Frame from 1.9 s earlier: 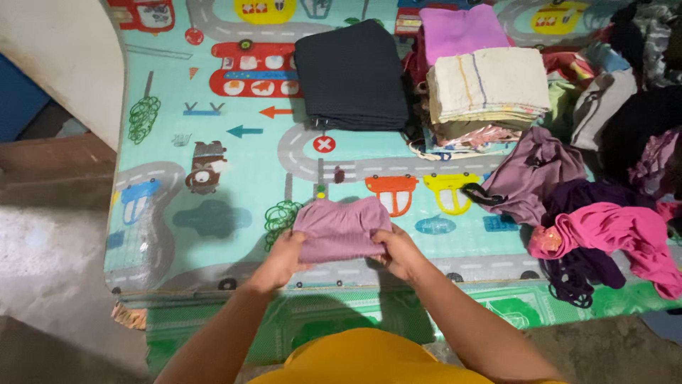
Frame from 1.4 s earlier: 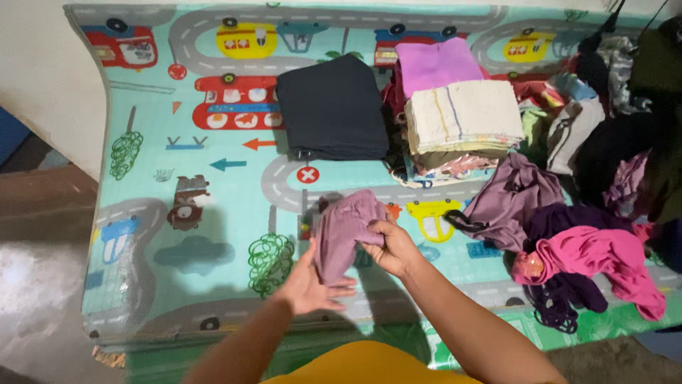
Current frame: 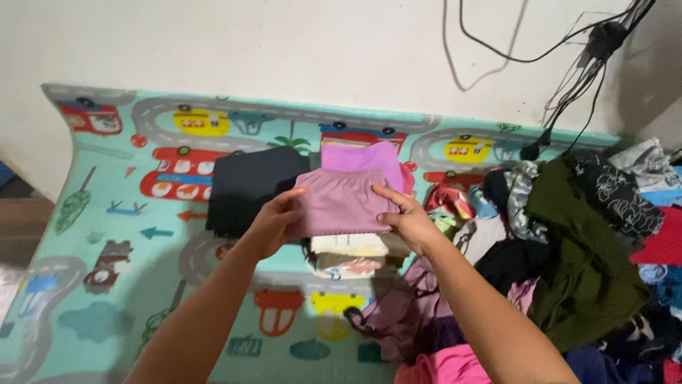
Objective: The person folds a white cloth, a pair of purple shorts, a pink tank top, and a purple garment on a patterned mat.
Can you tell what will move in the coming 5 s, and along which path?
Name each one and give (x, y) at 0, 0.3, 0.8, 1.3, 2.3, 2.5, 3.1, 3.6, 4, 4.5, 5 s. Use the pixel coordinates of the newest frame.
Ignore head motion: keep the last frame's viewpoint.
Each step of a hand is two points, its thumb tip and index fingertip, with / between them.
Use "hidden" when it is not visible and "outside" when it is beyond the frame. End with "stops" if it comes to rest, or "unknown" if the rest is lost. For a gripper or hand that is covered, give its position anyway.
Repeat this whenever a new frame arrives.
folded mauve shorts: (343, 202) (366, 166) (369, 165) (366, 172) stops
mauve top with black straps: (403, 311) (403, 311) (403, 311) (403, 311) (403, 311) (403, 311) (403, 311) (403, 311) (409, 333) (374, 347) (306, 358)
left hand: (303, 213)/(307, 191) (326, 185)/(328, 164) (335, 189)/(338, 169) (333, 199)/(335, 196) (330, 204)/(321, 186) (318, 209)/(307, 192) (299, 283)/(297, 268) (347, 359)/(360, 344) (371, 341)/(368, 337) (356, 375)/(352, 335) (263, 332)/(269, 334)
right hand: (378, 219)/(372, 187) (397, 188)/(393, 165) (394, 195)/(391, 174) (392, 202)/(390, 190) (391, 198)/(390, 187) (406, 195)/(405, 191) (425, 259)/(420, 261) (432, 360)/(425, 352) (414, 373)/(414, 353) (376, 337)/(367, 332) (346, 356)/(351, 334)

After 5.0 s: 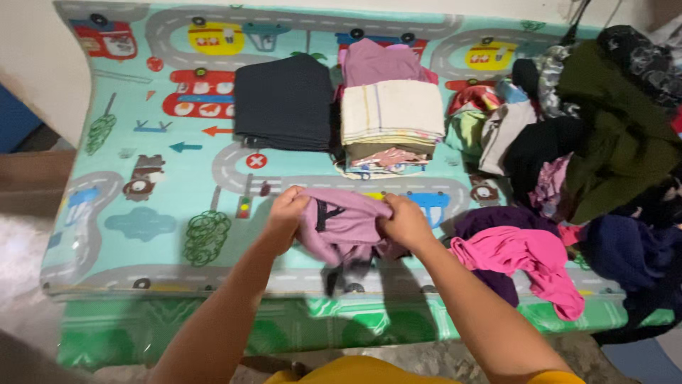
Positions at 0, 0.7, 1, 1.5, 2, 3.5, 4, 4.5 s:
mauve top with black straps: (343, 226) (322, 224) (287, 206) (303, 224) (329, 219) (326, 244) (324, 234) (321, 226)
left hand: (305, 198)/(310, 201) (261, 202)/(260, 202) (250, 180)/(273, 178) (279, 189)/(302, 188) (274, 214)/(287, 210) (275, 264)/(263, 271) (252, 235)/(250, 227) (246, 232)/(252, 219)
right hand: (380, 218)/(384, 202) (382, 199)/(375, 192) (348, 246)/(345, 247) (329, 209)/(325, 204) (355, 182)/(346, 179) (392, 233)/(410, 240) (383, 236)/(390, 223) (396, 228)/(398, 184)

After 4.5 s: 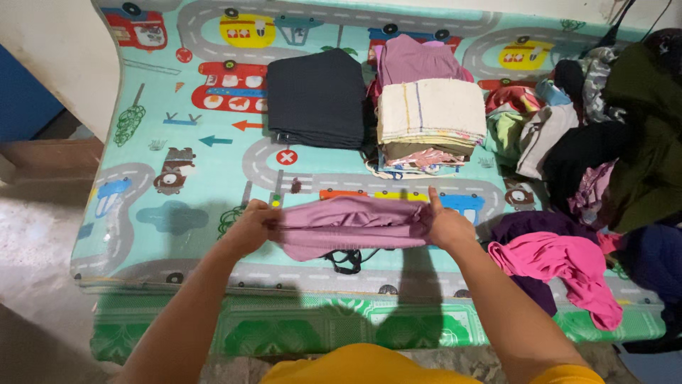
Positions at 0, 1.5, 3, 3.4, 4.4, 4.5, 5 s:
mauve top with black straps: (350, 226) (336, 247) (308, 212) (307, 230) (321, 217) (324, 226) (326, 252)
left hand: (276, 230)/(282, 217) (259, 277)/(265, 265) (209, 187)/(203, 175) (201, 194)/(211, 194) (224, 188)/(228, 190) (225, 192)/(228, 192) (261, 226)/(260, 226)
right hand: (430, 232)/(433, 186) (435, 224)/(443, 218) (411, 207)/(405, 195) (421, 230)/(411, 233) (417, 207)/(427, 206) (421, 217)/(421, 214) (407, 231)/(403, 225)

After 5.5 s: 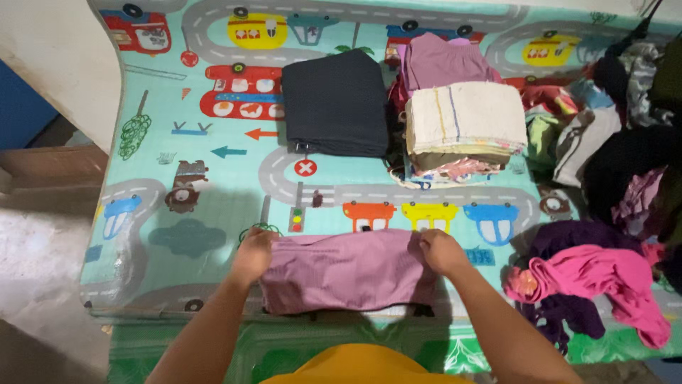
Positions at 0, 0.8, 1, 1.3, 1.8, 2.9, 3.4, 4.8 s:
mauve top with black straps: (347, 271) (347, 270) (348, 271) (347, 270) (345, 240) (344, 246) (353, 267) (359, 274)
left hand: (267, 241)/(276, 235) (258, 243)/(255, 238) (269, 242)/(251, 230) (260, 248)/(254, 249) (247, 217)/(245, 210) (251, 231)/(261, 237) (299, 230)/(297, 236) (346, 234)/(359, 222)
right hand: (422, 244)/(423, 240) (434, 238)/(440, 238) (432, 246)/(432, 238) (434, 238)/(437, 234) (445, 213)/(446, 208) (445, 231)/(445, 233) (411, 226)/(419, 226) (388, 262)/(395, 217)

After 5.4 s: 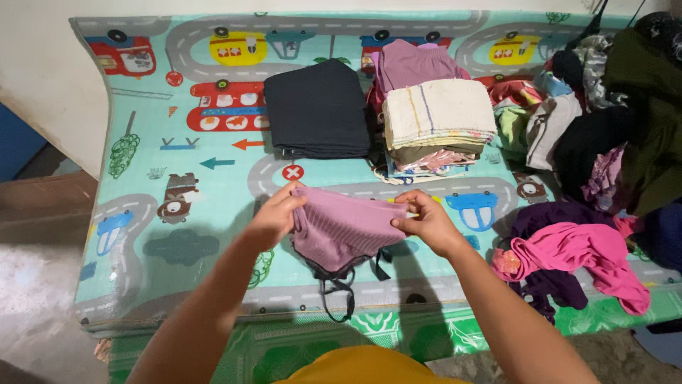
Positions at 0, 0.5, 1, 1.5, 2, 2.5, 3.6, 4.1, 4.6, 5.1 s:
mauve top with black straps: (339, 228) (335, 223) (327, 223) (321, 224) (315, 225) (314, 222) (327, 221) (345, 219) (350, 182) (353, 242)
left hand: (300, 201)/(307, 196) (294, 193)/(302, 185) (284, 190)/(292, 184) (279, 191)/(286, 180) (286, 188)/(294, 184) (279, 186)/(281, 174) (285, 189)/(289, 192) (298, 196)/(294, 189) (316, 209)/(305, 203) (317, 272)/(318, 261)
right hand: (395, 223)/(396, 202) (396, 216)/(399, 205) (389, 214)/(397, 213) (385, 215)/(384, 209) (380, 255)/(371, 241) (373, 226)/(363, 225) (385, 215)/(387, 217) (402, 202)/(402, 190) (400, 212)/(390, 182) (402, 265)/(396, 262)

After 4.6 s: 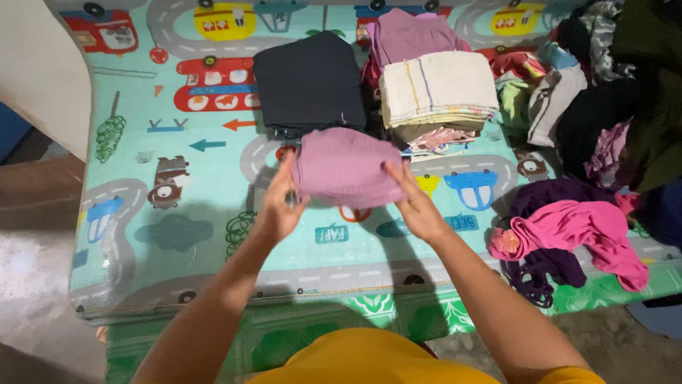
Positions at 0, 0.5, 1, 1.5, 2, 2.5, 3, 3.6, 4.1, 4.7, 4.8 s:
mauve top with black straps: (346, 167) (350, 229) (349, 243) (349, 232) (348, 237) (354, 238) (372, 206) (427, 182) (460, 143) (450, 91) (448, 83)
left hand: (312, 196)/(300, 190) (314, 260)/(315, 249) (306, 252)/(306, 250) (309, 227)/(307, 224) (323, 256)/(302, 257) (322, 243)/(324, 235) (335, 211)/(330, 172) (389, 190)/(392, 171) (427, 149)/(425, 128) (411, 100)/(410, 76) (411, 92)/(414, 65)
right hand: (399, 198)/(387, 167) (401, 251)/(394, 249) (388, 231)/(389, 235) (385, 207)/(393, 195) (377, 248)/(395, 256) (387, 237)/(384, 230) (413, 209)/(418, 196) (467, 184)/(466, 173) (505, 143)/(497, 130) (495, 89)/(484, 76) (491, 80)/(481, 69)

